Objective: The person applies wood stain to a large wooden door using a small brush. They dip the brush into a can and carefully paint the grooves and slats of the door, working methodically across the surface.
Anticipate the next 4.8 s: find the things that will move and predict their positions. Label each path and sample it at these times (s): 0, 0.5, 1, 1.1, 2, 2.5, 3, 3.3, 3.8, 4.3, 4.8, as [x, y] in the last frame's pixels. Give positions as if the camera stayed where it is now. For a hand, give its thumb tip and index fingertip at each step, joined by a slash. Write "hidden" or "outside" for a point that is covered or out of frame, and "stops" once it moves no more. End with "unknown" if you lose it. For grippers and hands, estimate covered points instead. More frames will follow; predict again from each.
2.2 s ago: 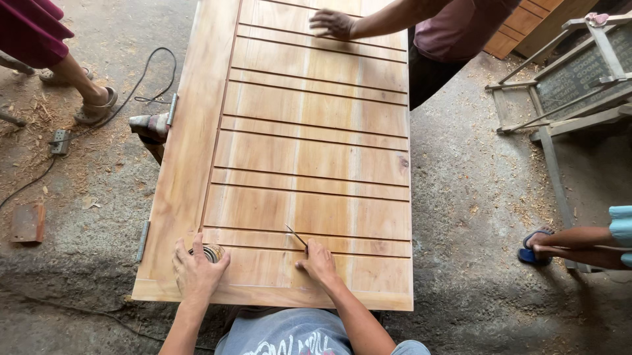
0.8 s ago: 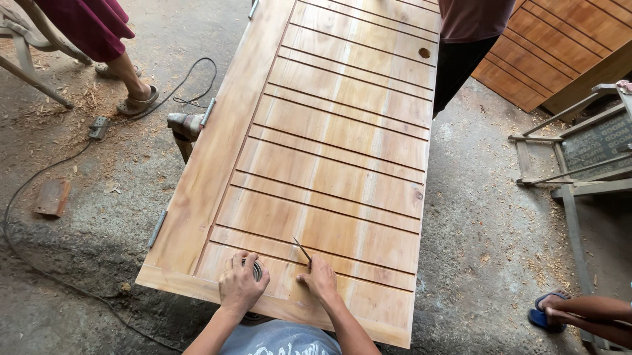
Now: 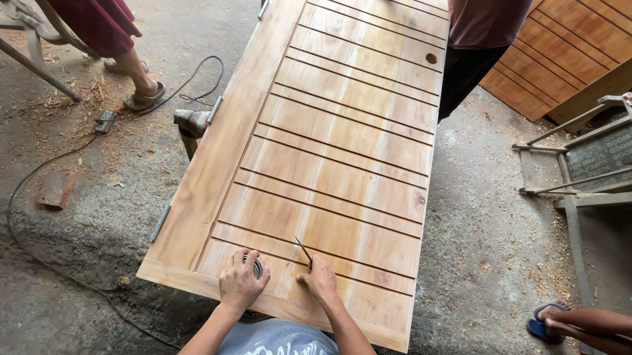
small tin can of wood stain with lid: [254, 267] [254, 267] [254, 267] [254, 267] [254, 267] [254, 267] [251, 269] [244, 266] [245, 269] [215, 253] [172, 214]
flat metal knife blade: [304, 250] [304, 250] [304, 250] [304, 250] [305, 250] [304, 250] [304, 250] [286, 250] [300, 265] [308, 226] [280, 165]
left hand: [265, 267]/[257, 255] [265, 267]/[257, 254] [265, 266]/[257, 255] [265, 267]/[257, 255] [266, 266]/[258, 253] [265, 265]/[256, 252] [260, 267]/[256, 259] [253, 264]/[249, 259] [264, 282]/[254, 254] [225, 262]/[221, 241] [185, 229]/[185, 211]
right hand: [298, 277]/[313, 268] [298, 276]/[313, 268] [299, 276]/[313, 268] [299, 277]/[313, 269] [299, 276]/[314, 268] [298, 276]/[313, 267] [298, 276]/[311, 269] [294, 265]/[291, 252] [302, 271]/[298, 257] [304, 221]/[303, 214] [264, 158]/[265, 160]

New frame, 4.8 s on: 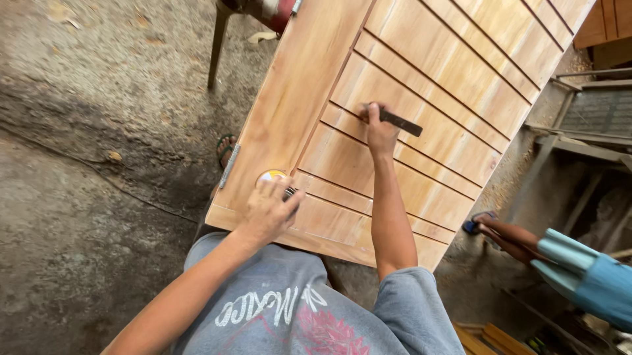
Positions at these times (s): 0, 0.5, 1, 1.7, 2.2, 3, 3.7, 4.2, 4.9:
small tin can of wood stain with lid: [278, 187] [269, 178] [266, 178] [265, 177] [264, 177] [266, 178] [294, 204] [318, 259] [324, 259]
flat metal knife blade: [393, 119] [397, 33] [392, 24] [386, 29] [386, 38] [388, 28] [377, 218] [385, 257] [394, 226]
left hand: [295, 207]/[301, 191] [288, 199]/[294, 184] [287, 199]/[292, 185] [287, 198]/[291, 184] [286, 198]/[289, 183] [288, 200]/[293, 184] [304, 214]/[308, 187] [330, 267]/[325, 247] [339, 265]/[333, 245]
right hand: [374, 104]/[370, 103] [374, 25]/[375, 27] [371, 21]/[371, 25] [365, 29]/[366, 32] [363, 35]/[364, 37] [365, 24]/[366, 28] [367, 200]/[368, 189] [375, 244]/[376, 234] [380, 224]/[372, 218]

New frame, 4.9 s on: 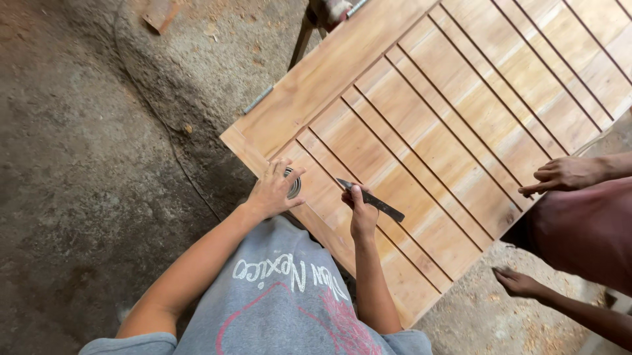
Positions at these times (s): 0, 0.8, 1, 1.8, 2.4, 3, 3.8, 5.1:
small tin can of wood stain with lid: [290, 183] [290, 188] [291, 187] [291, 156] [289, 146] [295, 153] [306, 165] outside
flat metal knife blade: [371, 200] [387, 214] [386, 210] [342, 190] [306, 185] [329, 204] [344, 151] [191, 4]
left hand: [302, 202]/[302, 170] [299, 205]/[296, 170] [296, 206]/[295, 172] [291, 173]/[306, 144] [287, 152]/[303, 135] [291, 171]/[309, 143] [294, 182]/[321, 154] outside
right hand: [357, 190]/[353, 186] [372, 200]/[374, 201] [366, 196]/[370, 199] [345, 170]/[357, 164] [303, 186]/[311, 176] [320, 207]/[340, 203] [334, 152]/[340, 149] [185, 29]/[183, 33]

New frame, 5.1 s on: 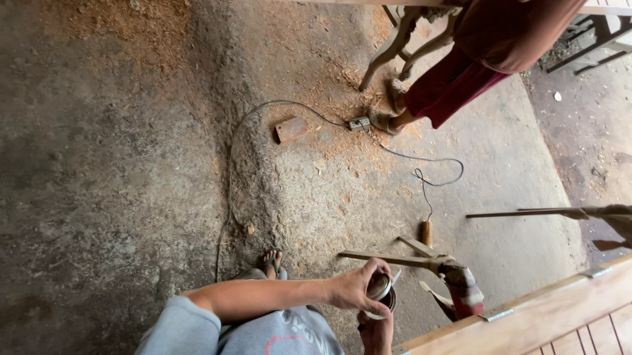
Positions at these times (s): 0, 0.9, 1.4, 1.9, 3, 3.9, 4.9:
small tin can of wood stain with lid: [381, 293] [285, 67] outside outside outside outside outside
flat metal knife blade: [393, 281] [321, 71] outside outside outside outside outside
left hand: [384, 315]/[388, 275] [292, 87]/[272, 50] outside outside outside outside outside
right hand: [377, 296]/[370, 292] [324, 84]/[319, 84] outside outside outside outside outside

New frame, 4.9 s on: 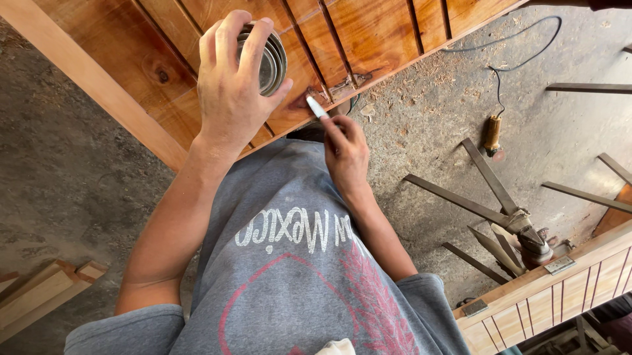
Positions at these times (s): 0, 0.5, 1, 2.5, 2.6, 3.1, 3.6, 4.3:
flat metal knife blade: [320, 111] [323, 98] [299, 120] [322, 122] [335, 117] [334, 110] [337, 112] [342, 121]
right hand: [328, 135]/[326, 119] [329, 125]/[327, 107] [313, 138]/[307, 123] [330, 139]/[331, 124] [338, 138]/[339, 124] [335, 134]/[337, 118] [341, 135]/[342, 119] [347, 140]/[345, 125]

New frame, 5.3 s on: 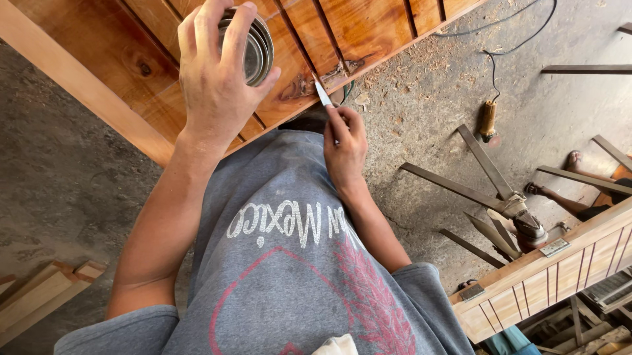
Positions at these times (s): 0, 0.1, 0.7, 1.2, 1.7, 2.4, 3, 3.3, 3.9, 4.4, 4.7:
small tin can of wood stain with lid: [251, 48] [251, 49] [251, 48] [252, 50] [252, 45] [253, 50] [253, 49] [254, 50] [253, 51] [240, 55] [271, 60]
flat metal knife blade: [324, 97] [315, 103] [300, 106] [297, 91] [336, 100] [342, 101] [336, 101] [351, 89] [346, 87] [351, 99] [296, 79]
left hand: [268, 75]/[249, 19] [268, 75]/[248, 17] [272, 71]/[249, 17] [272, 75]/[249, 19] [266, 76]/[249, 14] [269, 76]/[250, 17] [268, 76]/[251, 18] [269, 75]/[252, 21] [280, 80]/[249, 19] [265, 93]/[215, 38] [286, 101]/[264, 57]
right hand: [325, 127]/[326, 111] [322, 128]/[321, 113] [316, 125]/[314, 110] [309, 122]/[302, 105] [339, 123]/[341, 109] [353, 124]/[347, 107] [351, 124]/[346, 107] [360, 114]/[360, 95] [348, 116]/[350, 94] [367, 113]/[369, 94] [316, 94]/[312, 84]

